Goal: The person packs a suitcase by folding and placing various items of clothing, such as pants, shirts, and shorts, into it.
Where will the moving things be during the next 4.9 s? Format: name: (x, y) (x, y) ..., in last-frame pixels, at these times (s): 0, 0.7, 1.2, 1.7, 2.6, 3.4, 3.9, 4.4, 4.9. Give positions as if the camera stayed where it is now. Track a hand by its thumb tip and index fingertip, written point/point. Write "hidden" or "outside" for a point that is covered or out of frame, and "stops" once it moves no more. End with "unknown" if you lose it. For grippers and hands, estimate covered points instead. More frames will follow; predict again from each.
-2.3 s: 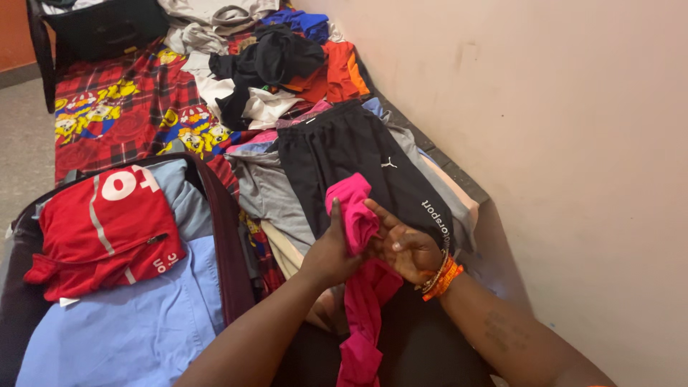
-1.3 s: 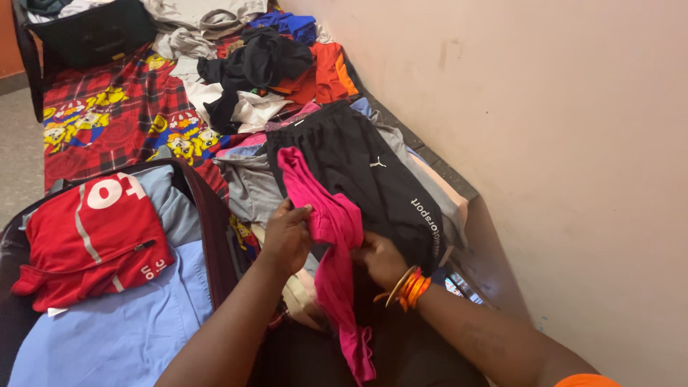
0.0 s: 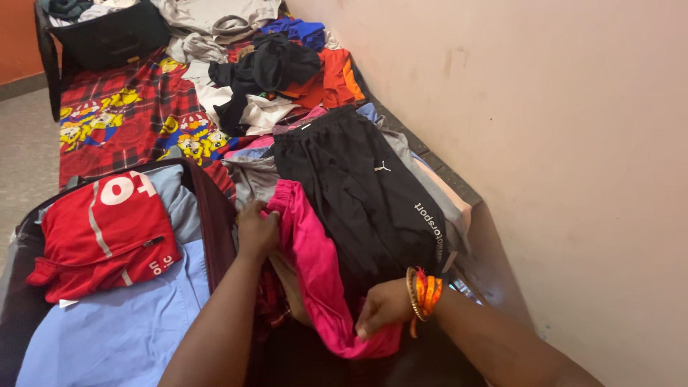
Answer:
pink leggings: (317, 271) (324, 248) (350, 270) (335, 275) (343, 256) (347, 178) (359, 200) (344, 179) (344, 179)
left hand: (275, 211)/(266, 203) (297, 215)/(306, 211) (318, 261)/(340, 239) (300, 208)/(303, 203) (290, 242)/(288, 242) (288, 162)/(253, 153) (345, 238)/(312, 214) (359, 283)/(338, 248) (175, 237)/(110, 230)
right hand: (363, 337)/(363, 337) (364, 245)/(361, 235) (389, 237)/(359, 238) (351, 282)/(336, 285) (399, 211)/(397, 222) (374, 116)/(381, 106) (401, 223)/(422, 199) (391, 249)/(404, 217) (370, 281)/(379, 239)

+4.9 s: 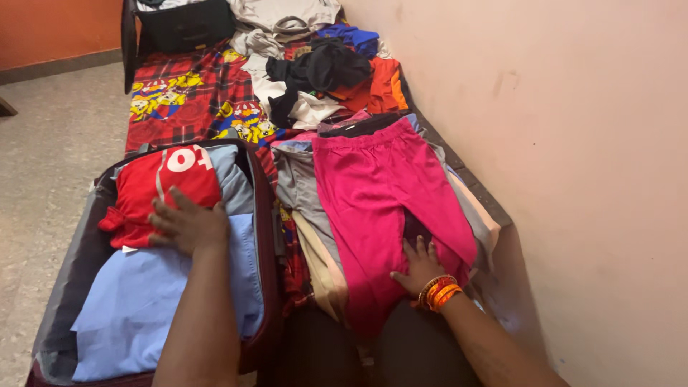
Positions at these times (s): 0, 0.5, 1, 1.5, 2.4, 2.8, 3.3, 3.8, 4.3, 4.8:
red Zomato shirt: (163, 191) (147, 187) (367, 184) (374, 239) (359, 235) (379, 236) (367, 217) (359, 224) (354, 222) (354, 234)
left hand: (224, 204)/(172, 186) (155, 197)/(148, 189) (331, 189)/(335, 174) (332, 209)/(322, 189) (320, 205)/(311, 208) (341, 235)/(340, 225) (307, 193)/(278, 172) (357, 247)/(360, 209) (345, 212)/(357, 215) (323, 225)/(315, 228)
right hand: (392, 279)/(406, 240) (390, 274)/(404, 240) (404, 238)/(403, 222) (419, 227)/(415, 223) (430, 226)/(443, 216) (450, 209)/(420, 216) (459, 207)/(455, 203) (387, 276)/(383, 240) (393, 258)/(407, 228) (418, 246)/(428, 232)

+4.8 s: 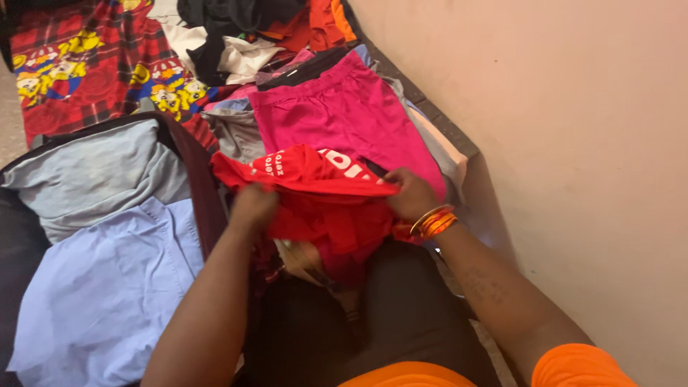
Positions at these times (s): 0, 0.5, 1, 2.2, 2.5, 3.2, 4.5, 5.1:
red Zomato shirt: (317, 196) (283, 190) (304, 189) (298, 95) (309, 31) (352, 182) (355, 170) (352, 169)
left hand: (281, 194)/(273, 198) (192, 157)/(231, 148) (233, 160)/(249, 165) (168, 11)/(185, 9) outside (323, 315)/(314, 316) (344, 193)/(341, 185) (311, 149)/(297, 132)
right hand: (384, 197)/(392, 180) (383, 192)/(385, 188) (370, 191)/(369, 189) (357, 23)/(352, 4) outside (440, 246)/(435, 221) (347, 157)/(352, 150) (352, 141)/(348, 150)

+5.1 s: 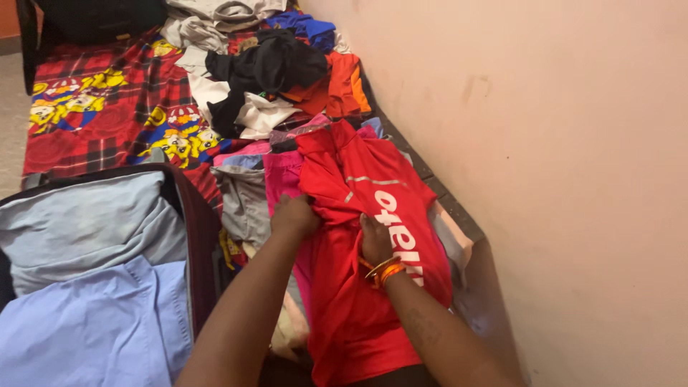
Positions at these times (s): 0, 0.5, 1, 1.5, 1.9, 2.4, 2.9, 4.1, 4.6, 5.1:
left hand: (320, 217)/(308, 196) (317, 168)/(309, 161) (220, 180)/(199, 156) (267, 258)/(264, 253) (325, 231)/(329, 224) (313, 223)/(283, 224) (309, 233)/(324, 207) (314, 233)/(324, 207) stops
right hand: (364, 214)/(357, 220) (370, 209)/(367, 231) (362, 214)/(350, 217) (355, 222)/(350, 220) (341, 228)/(346, 217) (352, 213)/(351, 213) (405, 177)/(415, 178) (387, 186)/(386, 184) (382, 174)/(384, 163) (375, 236)/(397, 207)

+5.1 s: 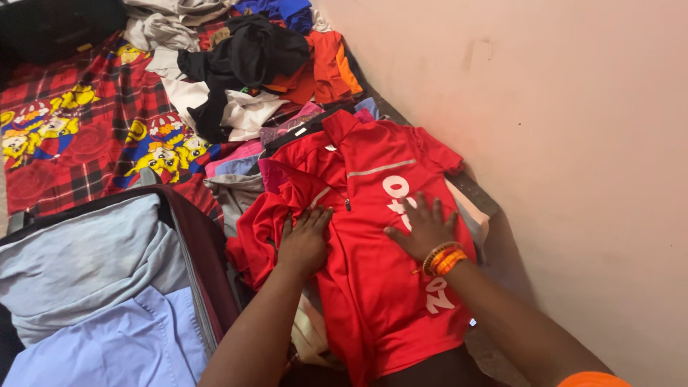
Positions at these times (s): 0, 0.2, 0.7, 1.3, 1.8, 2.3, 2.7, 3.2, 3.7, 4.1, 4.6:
light blue denim pants: (91, 260) (91, 260) (91, 260) (91, 260) (96, 255) (77, 252) (64, 222) (102, 173) (372, 245) (361, 253) (362, 250)
left hand: (322, 238)/(329, 208) (321, 236)/(329, 207) (316, 260)/(307, 258) (173, 291)/(127, 285) (142, 264)/(125, 251) (21, 270)/(16, 271) outside outside (335, 149)/(341, 145) (282, 237)/(282, 228) (391, 322)/(359, 245)
right hand: (387, 230)/(406, 195) (398, 228)/(414, 200) (399, 236)/(414, 209) (378, 283)/(398, 248) (381, 323)/(391, 264) (380, 325)/(389, 264) (379, 328)/(389, 267) (376, 322)/(387, 267) (387, 293)/(379, 272) (408, 265)/(407, 261) (390, 289)/(396, 261)

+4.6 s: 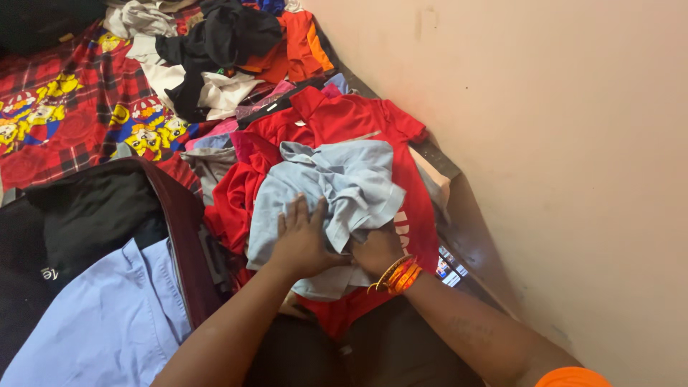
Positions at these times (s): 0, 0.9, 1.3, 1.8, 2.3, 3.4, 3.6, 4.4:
light blue denim pants: (325, 204) (305, 214) (309, 208) (286, 205) (301, 209) (331, 208) stops
left hand: (349, 261)/(320, 199) (216, 192)/(216, 188) (218, 205)/(211, 192) (146, 198)/(127, 174) (157, 204)/(149, 179) (290, 231)/(260, 194) (284, 235)/(258, 195) (277, 242)/(262, 199)
right hand: (346, 232)/(350, 208) (352, 227)/(358, 201) (389, 202)/(394, 177) (351, 251)/(362, 193) (377, 207)/(378, 193) (444, 154)/(439, 154) (464, 166)/(464, 170) (414, 187)/(423, 171)

